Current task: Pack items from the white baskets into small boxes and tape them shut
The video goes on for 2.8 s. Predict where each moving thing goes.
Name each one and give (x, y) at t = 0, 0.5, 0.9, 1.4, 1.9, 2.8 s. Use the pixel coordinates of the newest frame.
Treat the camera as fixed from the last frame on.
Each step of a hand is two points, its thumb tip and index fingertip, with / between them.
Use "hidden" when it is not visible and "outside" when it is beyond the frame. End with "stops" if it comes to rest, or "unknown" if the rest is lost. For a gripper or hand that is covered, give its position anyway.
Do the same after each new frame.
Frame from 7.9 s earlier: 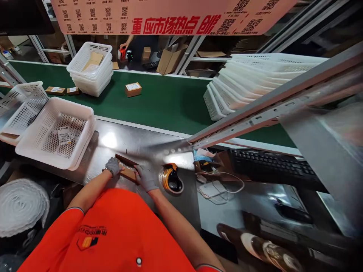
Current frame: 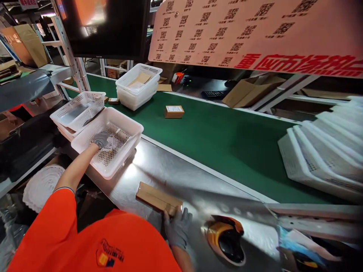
small long brown cardboard box: (159, 199) (161, 197) (163, 192) stops
white printed shipping label: hidden hidden (112, 136) (180, 218) (188, 240) (191, 256)
right hand: (167, 210)/(174, 205) (167, 215)/(168, 203) (169, 212)/(170, 200) (183, 221)/(174, 213) outside outside

